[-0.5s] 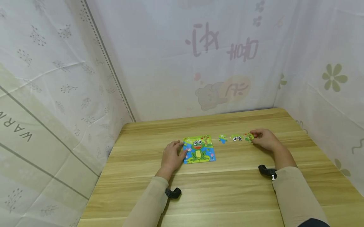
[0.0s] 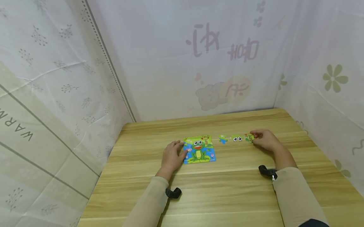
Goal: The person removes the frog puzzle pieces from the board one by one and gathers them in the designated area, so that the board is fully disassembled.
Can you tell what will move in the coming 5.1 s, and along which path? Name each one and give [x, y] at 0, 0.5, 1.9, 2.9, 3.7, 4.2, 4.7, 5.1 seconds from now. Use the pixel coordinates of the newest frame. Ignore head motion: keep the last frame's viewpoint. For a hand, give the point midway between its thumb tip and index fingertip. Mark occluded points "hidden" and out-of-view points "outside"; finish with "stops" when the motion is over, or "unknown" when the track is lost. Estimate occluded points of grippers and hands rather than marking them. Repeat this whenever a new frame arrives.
right hand: [249, 138] [249, 137] [212, 139] [190, 149] stops

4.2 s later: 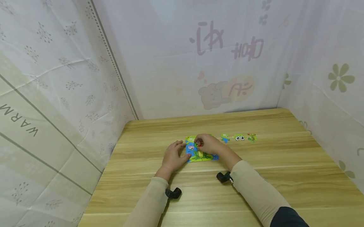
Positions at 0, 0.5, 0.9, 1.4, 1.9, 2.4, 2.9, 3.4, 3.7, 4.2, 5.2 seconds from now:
blue puzzle piece with pink lotus: [192, 148] [192, 148] [192, 147] [192, 147] [193, 145] [199, 143] [205, 144] [213, 143] [217, 144] [221, 145] [227, 149]
right hand: [192, 147] [192, 147] [192, 147] [192, 146] [194, 145] [199, 144] [205, 144] [215, 144] [219, 144] [223, 146] [228, 149]

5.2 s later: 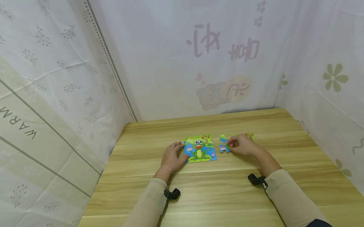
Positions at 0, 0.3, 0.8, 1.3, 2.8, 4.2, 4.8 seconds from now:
right hand: [226, 149] [226, 149] [226, 149] [227, 148] [225, 146] [199, 149] [197, 149]

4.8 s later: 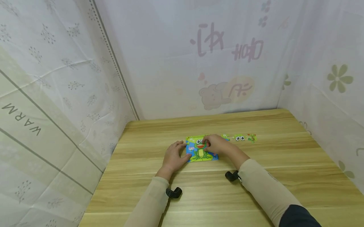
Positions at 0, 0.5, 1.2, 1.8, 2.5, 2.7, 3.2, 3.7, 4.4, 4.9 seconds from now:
frog mouth puzzle piece: [200, 148] [201, 147] [201, 147] [202, 146] [204, 147] [204, 147] [208, 146] [214, 146] [224, 146] [231, 144]
right hand: [199, 148] [199, 147] [201, 146] [203, 145] [204, 145] [205, 145] [209, 145] [214, 145] [225, 145] [231, 143]

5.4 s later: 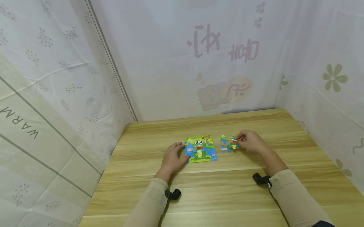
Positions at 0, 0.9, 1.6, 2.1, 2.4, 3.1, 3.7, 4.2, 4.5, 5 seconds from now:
frog mouth puzzle piece: [234, 144] [239, 147] stops
right hand: [234, 142] [239, 146] [240, 146] [240, 146] [240, 146] [239, 144] [229, 142] [217, 142] [212, 144] [208, 146]

